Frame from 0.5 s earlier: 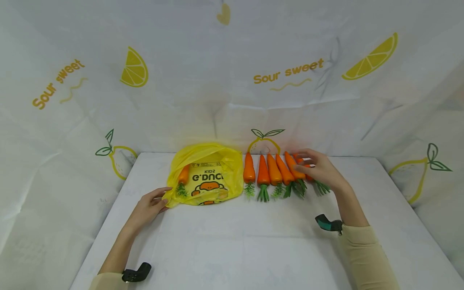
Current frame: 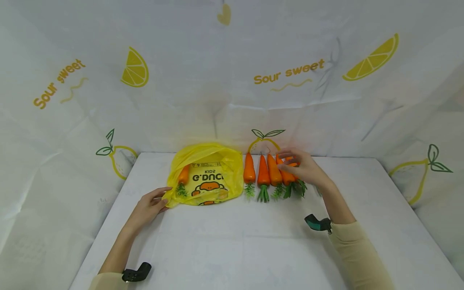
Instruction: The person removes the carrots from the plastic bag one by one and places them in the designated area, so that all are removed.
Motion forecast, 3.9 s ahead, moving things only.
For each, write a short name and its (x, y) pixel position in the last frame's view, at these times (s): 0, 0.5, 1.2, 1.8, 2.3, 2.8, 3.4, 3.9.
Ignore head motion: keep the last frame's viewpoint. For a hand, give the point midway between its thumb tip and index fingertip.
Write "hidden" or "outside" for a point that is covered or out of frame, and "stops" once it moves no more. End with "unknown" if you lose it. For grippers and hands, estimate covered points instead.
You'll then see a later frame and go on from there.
right hand: (283, 161) (263, 160) (238, 162) (212, 173) (198, 178) (189, 186) (185, 183) (192, 181)

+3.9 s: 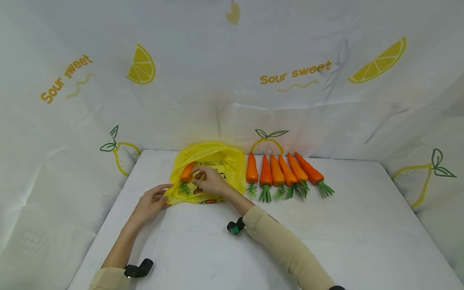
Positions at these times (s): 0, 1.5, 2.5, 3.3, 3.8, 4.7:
orange carrot with green leaves: (187, 173) (186, 174) (190, 174) (198, 172) (206, 172) (222, 171)
right hand: (195, 179) (190, 179) (189, 177) (197, 176) (207, 174) (229, 173)

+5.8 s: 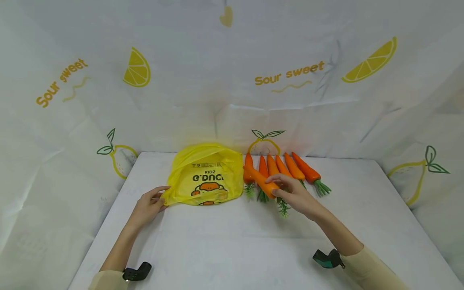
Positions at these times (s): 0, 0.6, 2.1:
orange carrot with green leaves: (265, 184) (274, 207) (265, 219)
right hand: (274, 188) (283, 212) (270, 226)

